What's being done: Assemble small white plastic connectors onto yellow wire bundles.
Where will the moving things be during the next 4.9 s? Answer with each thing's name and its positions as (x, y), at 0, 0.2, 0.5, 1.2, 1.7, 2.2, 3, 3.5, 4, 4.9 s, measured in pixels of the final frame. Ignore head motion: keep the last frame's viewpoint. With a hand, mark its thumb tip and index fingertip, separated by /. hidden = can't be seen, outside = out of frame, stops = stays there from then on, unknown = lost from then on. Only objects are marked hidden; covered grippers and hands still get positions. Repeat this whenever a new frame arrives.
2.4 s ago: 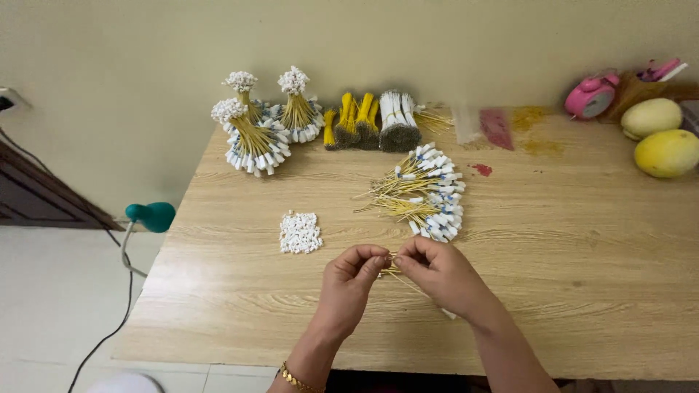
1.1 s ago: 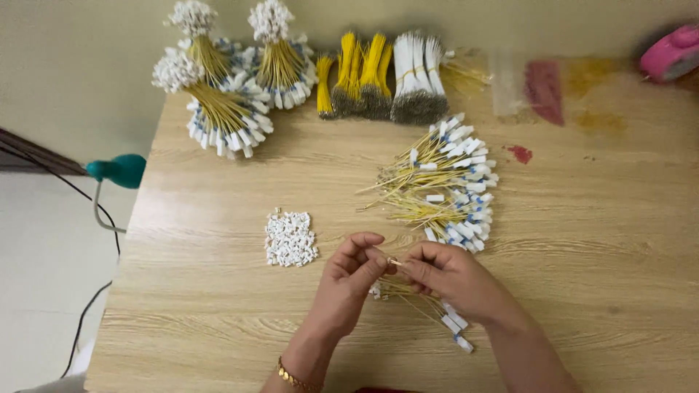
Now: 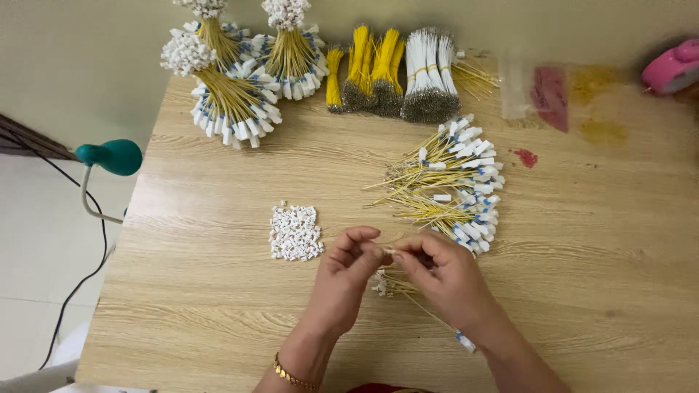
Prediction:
yellow wire pair with white and blue plug: (402, 247) (400, 247) (396, 247) (406, 251) (411, 253) (410, 253) (416, 258) (416, 258) (416, 258) hidden
yellow wire pair with white and blue plug: hidden hidden hidden hidden hidden hidden hidden hidden (429, 175) (433, 244)
small white plastic connector: (388, 251) (377, 249) (381, 250) (385, 247) (389, 249) (393, 250) (373, 250) (373, 250) (373, 250) hidden
left hand: (378, 253)/(379, 237) (368, 243)/(369, 229) (376, 246)/(373, 232) (378, 247)/(375, 236) (378, 248)/(379, 236) (379, 252)/(380, 241) (372, 284)/(373, 273) unknown
right hand: (400, 259)/(401, 258) (399, 262)/(403, 245) (404, 259)/(406, 249) (408, 261)/(411, 252) (409, 261)/(416, 253) (411, 263)/(419, 256) (430, 179)/(430, 176) (429, 174)/(424, 155) (438, 177)/(441, 169) (477, 249)/(481, 226)

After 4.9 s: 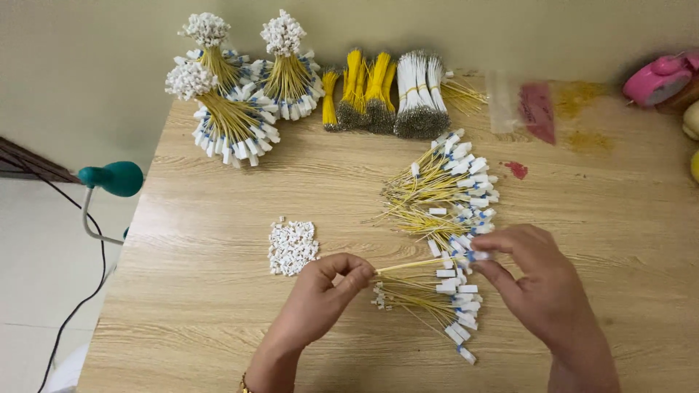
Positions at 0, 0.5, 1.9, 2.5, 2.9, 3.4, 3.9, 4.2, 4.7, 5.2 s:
yellow wire pair with white and blue plug: (428, 262) (389, 272) (384, 279) (393, 275) (394, 278) (389, 280) stops
small white plastic connector: hidden hidden hidden hidden hidden (354, 272) (376, 278) stops
left hand: (370, 271)/(373, 275) (377, 273)/(380, 277) (373, 276)/(374, 279) (318, 268)/(316, 253) (323, 264)/(317, 258) (347, 276)/(346, 274) (371, 285)/(373, 275) (370, 284)/(376, 277) (371, 284)/(377, 283) (366, 277)/(374, 283)
right hand: (470, 267)/(474, 244) (390, 275)/(392, 266) (391, 282)/(393, 283) (397, 280)/(402, 286) (395, 283)/(397, 286) (392, 282)/(394, 288) (390, 283)/(393, 289) (390, 283)/(393, 290) (390, 282)/(391, 288) (385, 282)/(389, 282)

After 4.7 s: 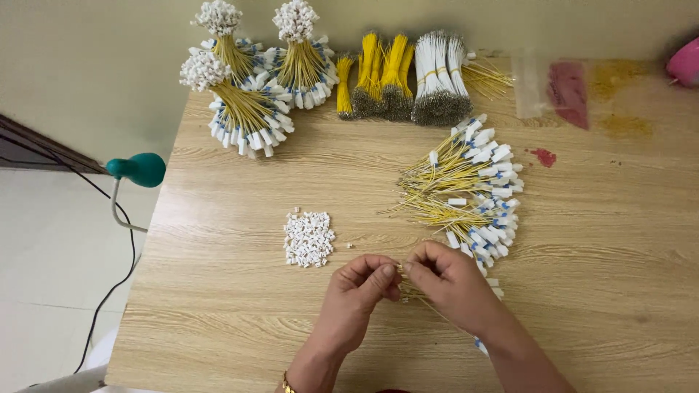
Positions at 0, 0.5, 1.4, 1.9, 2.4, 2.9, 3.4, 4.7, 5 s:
yellow wire pair with white and blue plug: (406, 267) (403, 267) (409, 269) (416, 275) (408, 276) (432, 256) (432, 256) hidden hidden
yellow wire pair with white and blue plug: hidden hidden hidden hidden hidden hidden (418, 188) (440, 253) (427, 237)
small white plastic connector: (395, 265) (392, 264) (392, 267) (393, 270) (396, 275) (378, 257) hidden hidden hidden
left hand: (390, 270)/(396, 269) (385, 263)/(393, 269) (384, 270)/(389, 262) (386, 272)/(386, 258) (389, 283)/(391, 273) (390, 285)/(390, 265) (403, 244)/(394, 212) (388, 258)/(393, 265) (398, 245)/(401, 252)
right hand: (409, 268)/(411, 275) (404, 268)/(409, 269) (409, 271)/(409, 276) (408, 274)/(414, 279) (407, 283)/(411, 287) (448, 162)/(430, 155) (445, 186)/(440, 173) (484, 261)/(475, 237) (450, 241)/(445, 220)

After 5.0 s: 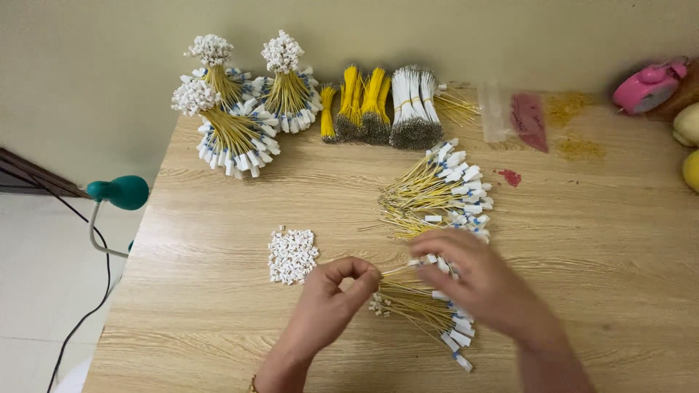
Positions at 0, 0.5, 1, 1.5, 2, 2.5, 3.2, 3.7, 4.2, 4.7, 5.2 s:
yellow wire pair with white and blue plug: (402, 267) (391, 267) (390, 271) (384, 277) (385, 273) (384, 273) (381, 307) (385, 292) stops
small white plastic connector: (332, 267) (332, 267) (332, 267) (332, 267) (332, 267) (332, 267) (332, 267) (347, 277) (361, 285) (375, 292) (376, 288)
left hand: (375, 276)/(378, 282) (359, 267)/(375, 266) (373, 278)/(380, 274) (368, 277)/(371, 281) (367, 277)/(374, 273) (367, 280)/(373, 275) (362, 310)/(364, 313) (336, 273)/(328, 263) (354, 288)/(355, 288) (368, 292)/(377, 295) (367, 288)/(376, 291)
right hand: (423, 271)/(418, 251) (400, 272)/(400, 275) (398, 274)/(397, 280) (386, 281)/(384, 283) (391, 277)/(389, 280) (392, 276)/(389, 281) (382, 310)/(386, 310) (385, 297)/(389, 306) (390, 292)/(396, 302) (388, 292)/(389, 294) (386, 292)/(390, 287)

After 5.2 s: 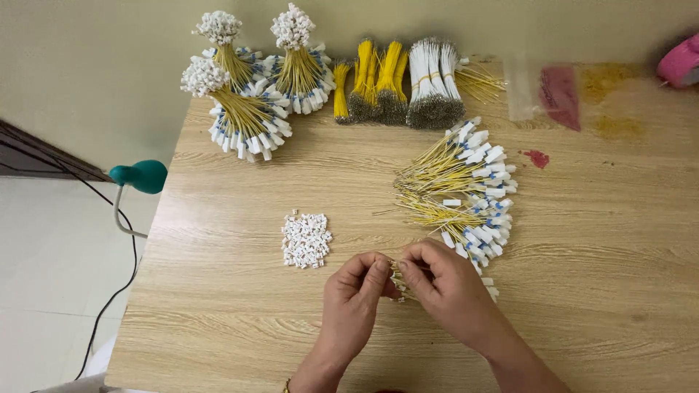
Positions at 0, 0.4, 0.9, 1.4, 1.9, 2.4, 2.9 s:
left hand: (383, 263)/(393, 267) (373, 261)/(383, 251) (379, 267)/(386, 260) (386, 271)/(392, 265) (386, 266)/(393, 262) (385, 268)/(387, 255) (393, 277)/(391, 265)
right hand: (402, 267)/(406, 262) (405, 265)/(404, 269) (403, 269)/(401, 274) (407, 271)/(412, 274) (405, 267)/(404, 271) (411, 270)/(404, 272) (406, 272)/(414, 274)

